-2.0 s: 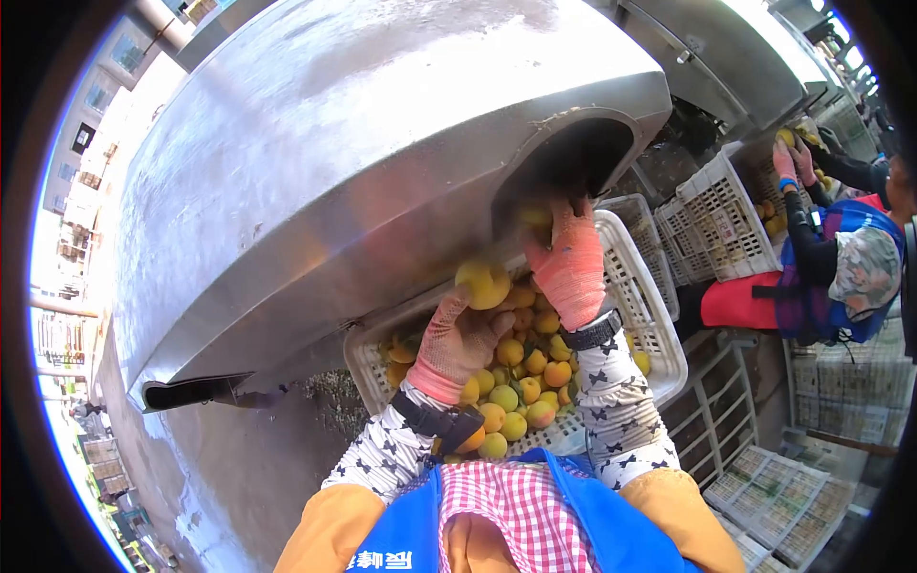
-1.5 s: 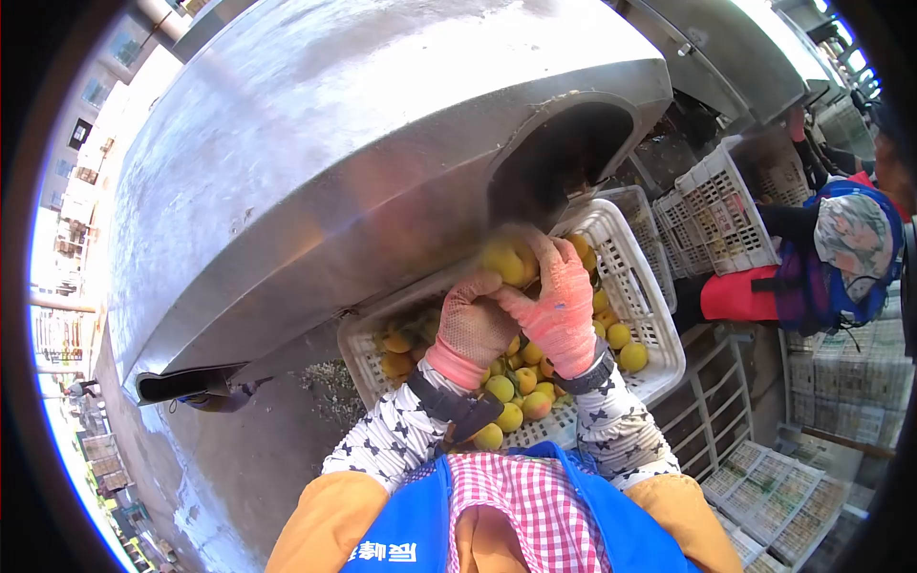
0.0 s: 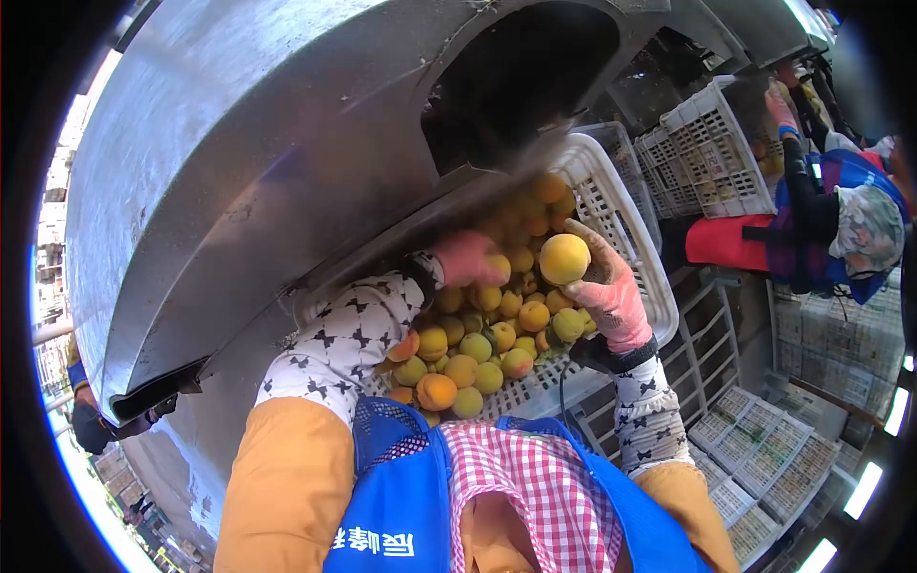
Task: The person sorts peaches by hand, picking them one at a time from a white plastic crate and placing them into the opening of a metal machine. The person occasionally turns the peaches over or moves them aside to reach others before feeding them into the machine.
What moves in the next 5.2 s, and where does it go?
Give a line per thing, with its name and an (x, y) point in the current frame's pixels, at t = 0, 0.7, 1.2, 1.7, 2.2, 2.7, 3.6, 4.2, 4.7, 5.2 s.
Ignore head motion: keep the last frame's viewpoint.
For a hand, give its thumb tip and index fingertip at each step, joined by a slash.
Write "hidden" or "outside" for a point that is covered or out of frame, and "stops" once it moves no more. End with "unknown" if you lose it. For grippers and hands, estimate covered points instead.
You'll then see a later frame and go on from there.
yellow peach: (565, 258) (538, 230) (501, 133) hidden hidden hidden hidden hidden hidden hidden
golden yellow peach: hidden (458, 237) (439, 251) (478, 229) (495, 127) hidden hidden hidden hidden hidden
pale yellow peach: (494, 268) (463, 302) (443, 307) (455, 297) (475, 271) (455, 293) (482, 217) hidden hidden hidden
yellow peach: hidden hidden hidden hidden hidden hidden hidden hidden (533, 314) (526, 287)
left hand: (497, 274)/(491, 257) (421, 229)/(485, 212) (398, 242)/(454, 236) (452, 240)/(467, 196) (490, 253)/(484, 209) (472, 288)/(465, 239) (458, 218)/(478, 186) (428, 299)/(428, 273) (424, 369)/(435, 323) (455, 322)/(463, 307)
right hand: (572, 289)/(567, 226) (527, 256)/(540, 178) (480, 148)/(508, 94) (484, 260)/(493, 180) (485, 144)/(523, 82) (468, 126)/(499, 79) (481, 256)/(506, 176) (480, 101)/(502, 62) (544, 318)/(541, 303) (530, 318)/(517, 261)

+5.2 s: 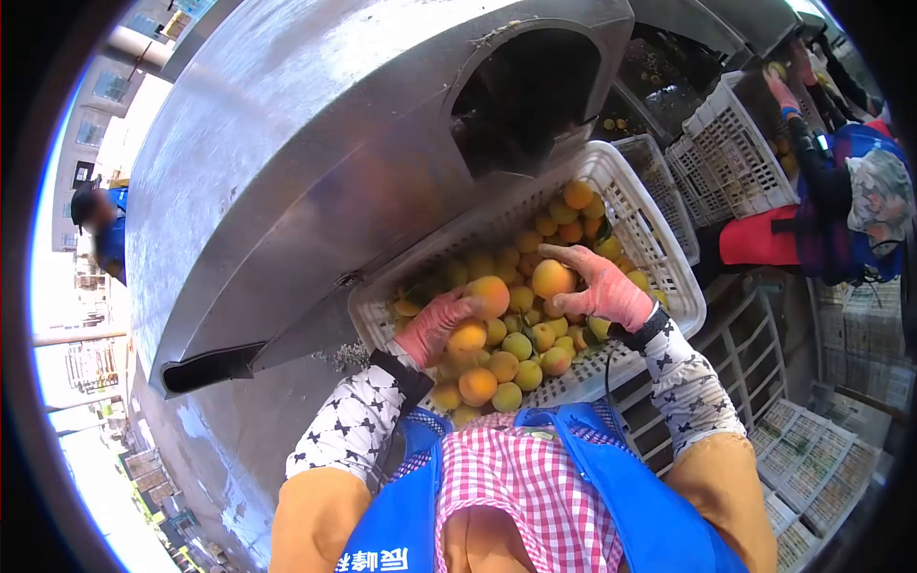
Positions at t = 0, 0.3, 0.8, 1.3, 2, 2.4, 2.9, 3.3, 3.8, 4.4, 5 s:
yellow peach: (553, 279) (544, 263) (525, 207) hidden hidden hidden hidden hidden hidden hidden hidden
red-blushed yellow peach: (487, 297) (480, 252) (462, 220) (466, 254) (507, 216) hidden hidden hidden hidden hidden hidden
orange-yellow peach: (466, 338) (493, 314) (489, 279) (480, 308) (481, 282) (482, 258) (502, 237) (515, 139) hidden hidden hidden
yellow-green peach with leaf: hidden hidden hidden hidden hidden hidden hidden hidden (570, 317) (560, 258) hidden
left hand: (489, 310)/(499, 302) (431, 253)/(506, 241) (416, 226)/(492, 206) (430, 257)/(479, 250) (482, 243)/(499, 195) (488, 257)/(473, 225) (475, 235)/(493, 198) (490, 261)/(493, 230) (502, 392)/(504, 346) (512, 384)/(506, 354) (515, 382)/(506, 357)
right hand: (557, 307)/(544, 257) (537, 297)/(550, 219) (520, 232)/(542, 167) (493, 146)/(509, 104) (513, 240)/(516, 167) (484, 126)/(525, 82) (497, 269)/(508, 191) (503, 174)/(530, 108) (579, 190)/(579, 168) (564, 287)/(560, 229) (488, 124)/(512, 91)

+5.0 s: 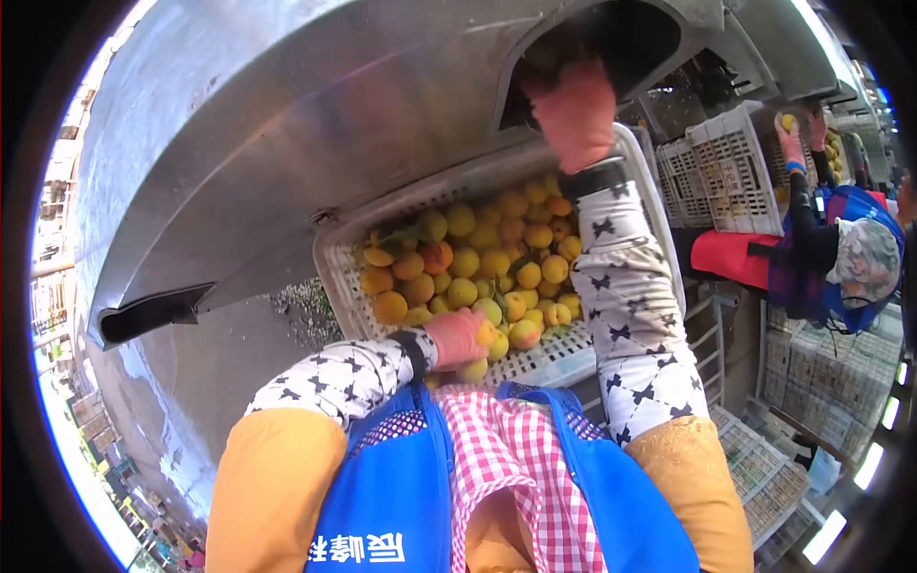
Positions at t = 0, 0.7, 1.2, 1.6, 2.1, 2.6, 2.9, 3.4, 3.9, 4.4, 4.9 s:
yellow peach: hidden (527, 252) (574, 104) hidden hidden hidden hidden hidden hidden hidden hidden
golden yellow peach: hidden (485, 236) (494, 181) (509, 174) (564, 107) hidden hidden hidden hidden hidden hidden
bright orange peach: hidden (485, 287) (513, 238) (508, 235) (521, 207) (515, 172) (575, 99) hidden hidden hidden hidden
yellow-green peach: hidden hidden hidden hidden hidden hidden hidden (615, 267) (584, 267) (567, 125) (567, 113)
left hand: (485, 352)/(477, 323) (458, 213)/(500, 227) (447, 163)/(521, 179) (485, 168)/(520, 159) (517, 167)/(525, 144) (516, 184)/(514, 158) (499, 171)/(531, 175) (526, 282)/(521, 254) (531, 292)/(534, 261) (523, 298)/(516, 273) (522, 247)/(518, 247)
right hand: (531, 75)/(565, 50) (547, 270)/(525, 211) (558, 120)/(590, 76) (542, 182)/(559, 115) (542, 119)/(586, 82) (518, 229)/(547, 141) (537, 121)/(581, 75) (625, 273)/(629, 254) (586, 288)/(591, 249) (556, 155)/(580, 92) (550, 133)/(593, 79)

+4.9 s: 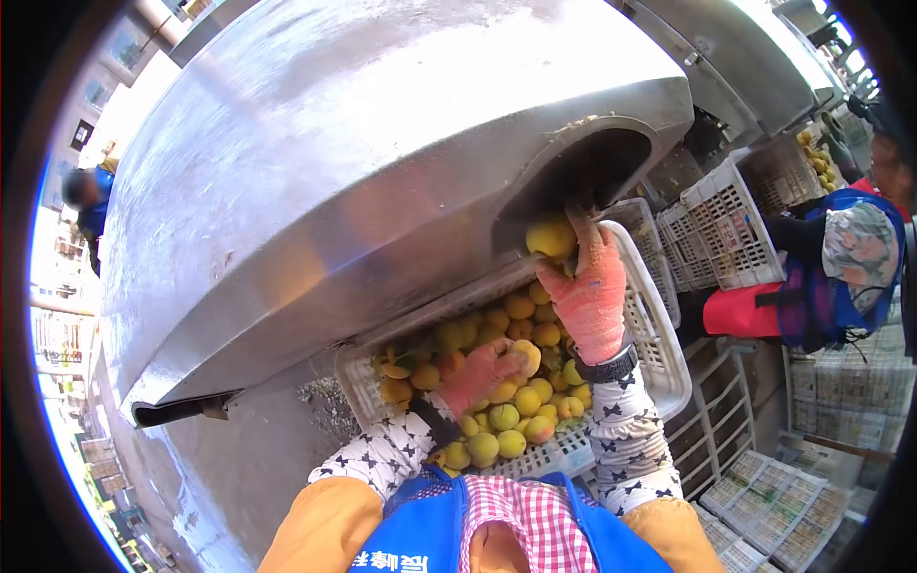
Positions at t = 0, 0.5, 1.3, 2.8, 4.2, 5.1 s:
orange-yellow peach: hidden (494, 323) (533, 297) hidden hidden hidden
golden yellow peach: (521, 358) (485, 375) (522, 371) (538, 221) hidden hidden
left hand: (524, 358)/(523, 355) (451, 296)/(513, 313) (489, 280)/(551, 285) (495, 317)/(512, 311) (498, 372)/(491, 338) (487, 299)/(524, 306)
right hand: (537, 258)/(571, 199) (519, 360)/(525, 284) (526, 329)/(550, 254) (513, 231)/(560, 190) (535, 255)/(563, 193) (552, 327)/(556, 270)

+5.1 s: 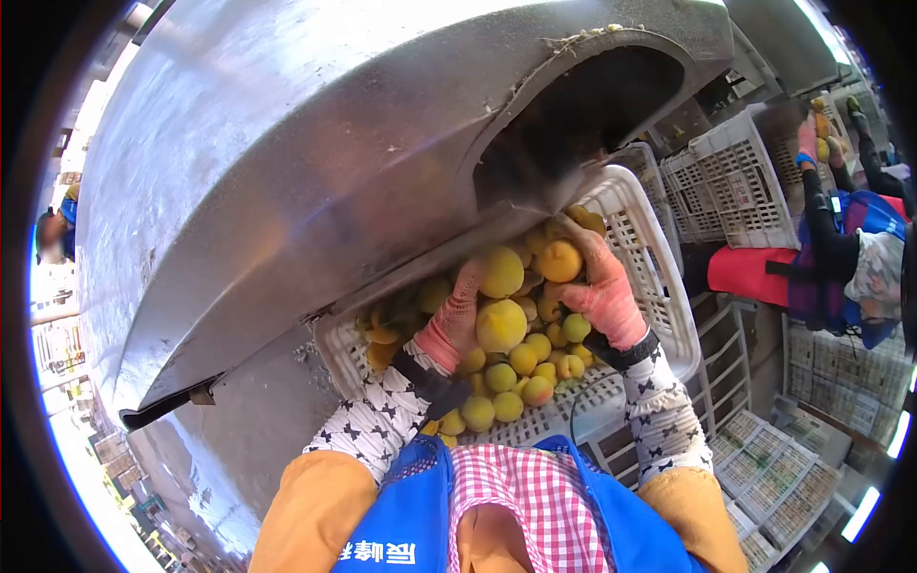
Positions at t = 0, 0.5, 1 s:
orange peach: (559, 261) (560, 289) hidden
yellow-green peach: (499, 271) (483, 293) (464, 275)
pale yellow peach: (500, 325) (497, 363) (477, 340)
left hand: (478, 257)/(522, 262) (443, 295)/(524, 260) (417, 267)/(479, 257)
right hand: (554, 288)/(559, 221) (554, 331)/(590, 257) (523, 149)/(551, 101)

